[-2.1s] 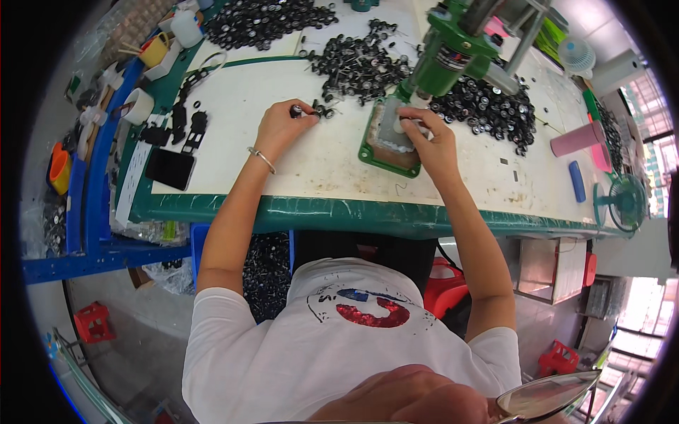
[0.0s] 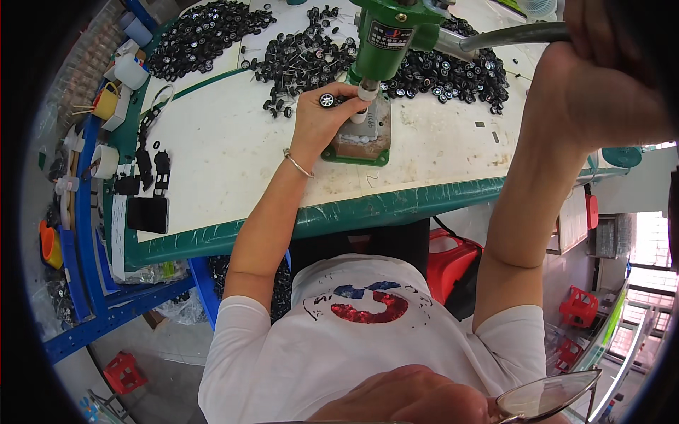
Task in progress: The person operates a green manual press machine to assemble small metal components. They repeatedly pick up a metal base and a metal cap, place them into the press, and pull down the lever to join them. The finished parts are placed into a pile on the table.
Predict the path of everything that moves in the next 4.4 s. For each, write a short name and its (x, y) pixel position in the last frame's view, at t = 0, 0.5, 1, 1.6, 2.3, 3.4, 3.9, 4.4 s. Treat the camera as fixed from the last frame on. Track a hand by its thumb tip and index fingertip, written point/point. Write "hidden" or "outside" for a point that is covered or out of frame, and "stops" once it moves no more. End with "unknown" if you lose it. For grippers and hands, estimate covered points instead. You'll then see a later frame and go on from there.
metal press lever: (520, 35) (483, 2) (467, 1) (467, 1) (467, 1) (480, 4) hidden hidden
bunch of black wheel-and-axle sets: (328, 101) (315, 91) (282, 109) (292, 122) (297, 106) (331, 95) stops
small black wheel: (361, 112) (342, 106) hidden hidden hidden hidden hidden hidden
small black wheel: hidden hidden hidden (425, 96) (357, 109) (360, 111) (359, 113) (362, 107)
left hand: (367, 103)/(364, 94) (348, 86)/(347, 76) (294, 116)/(283, 110) (297, 96)/(304, 95) (335, 103)/(329, 102) (368, 101)/(368, 97) (368, 102)/(365, 98) (363, 97)/(360, 94)

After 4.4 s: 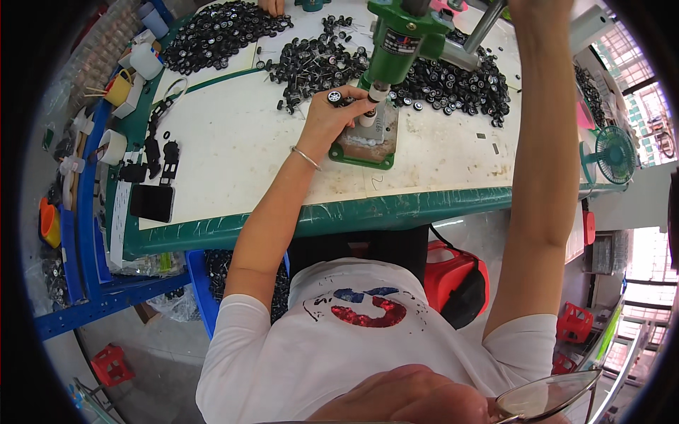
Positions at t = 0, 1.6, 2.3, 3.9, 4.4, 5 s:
metal press lever: hidden (468, 13) (468, 13) hidden hidden (482, 13)
bunch of black wheel-and-axle sets: (336, 98) (286, 97) (286, 98) (345, 99) (344, 102) (334, 91)
small black wheel: hidden (393, 98) (365, 109) (367, 115) (367, 116) (352, 111)
left hand: (371, 104)/(369, 101) (298, 105)/(284, 106) (297, 109)/(288, 109) (374, 106)/(371, 99) (373, 109)/(370, 101) (359, 92)/(357, 86)

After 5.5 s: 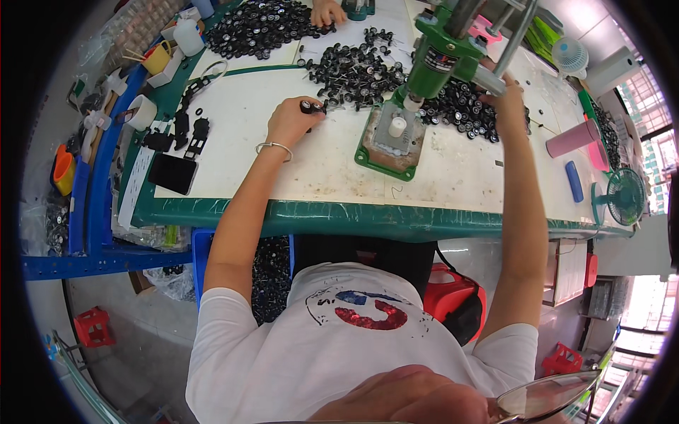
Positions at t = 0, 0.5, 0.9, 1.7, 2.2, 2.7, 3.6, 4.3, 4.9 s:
metal press lever: (516, 37) (516, 37) (516, 37) (516, 37) (516, 37) (516, 37) (518, 57) (524, 68) (507, 46)
bunch of black wheel-and-axle sets: hidden hidden hidden (301, 108) (358, 105) (406, 109) (403, 119) (403, 119) (335, 104)
small black wheel: hidden hidden (454, 122) (426, 114) (399, 120) (399, 125) (399, 125) (400, 126) hidden
left hand: (320, 115)/(316, 108) (339, 117)/(336, 113) (221, 241)/(220, 215) (310, 109)/(310, 106) (359, 112)/(360, 91) (406, 119)/(407, 113) (407, 120)/(408, 113) (406, 122)/(406, 112) (342, 97)/(349, 90)
right hand: (488, 69)/(481, 63) (453, 124)/(456, 119) (452, 126)/(455, 121) (434, 119)/(432, 109) (402, 119)/(397, 115) (524, 58)/(509, 51) outside unknown

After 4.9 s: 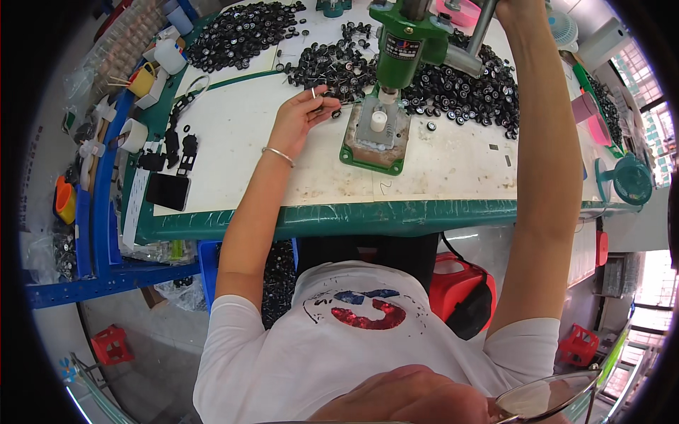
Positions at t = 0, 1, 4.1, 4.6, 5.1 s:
bunch of black wheel-and-axle sets: (316, 106) (327, 108) (373, 104) (313, 109) (319, 106)
small black wheel: (431, 126) (382, 112) (384, 119) hidden hidden
left hand: (322, 98)/(329, 90) (340, 100)/(344, 97) (391, 112)/(390, 104) (321, 114)/(320, 104) (329, 96)/(333, 95)
right hand: outside (392, 118)/(389, 108) unknown

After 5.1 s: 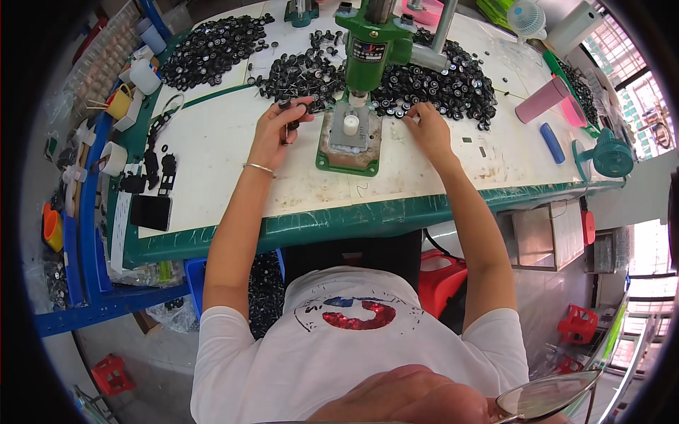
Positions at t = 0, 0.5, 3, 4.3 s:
bunch of black wheel-and-axle sets: (291, 117) (310, 117) (342, 110) (283, 131)
small black wheel: (410, 116) (360, 117) (356, 124) hidden
left hand: (300, 105)/(303, 104) (324, 116)/(326, 108) (364, 118)/(358, 102) (288, 111)/(297, 108)
right hand: (407, 121)/(413, 116) (362, 113)/(359, 111) unknown

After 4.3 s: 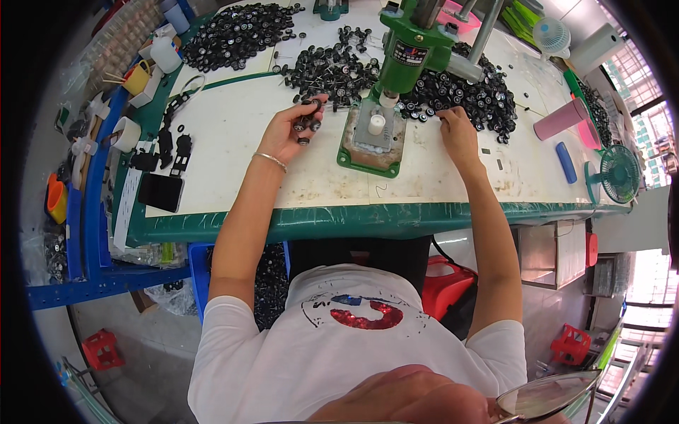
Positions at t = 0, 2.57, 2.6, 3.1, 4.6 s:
bunch of black wheel-and-axle sets: (306, 122) (372, 110) (372, 111) (370, 104) (196, 262)
small black wheel: (441, 116) (380, 124) (381, 124) (377, 121) hidden
left hand: (313, 103)/(322, 100) (388, 120)/(385, 109) (388, 120)/(385, 109) (384, 109)/(376, 103) (198, 259)/(195, 244)

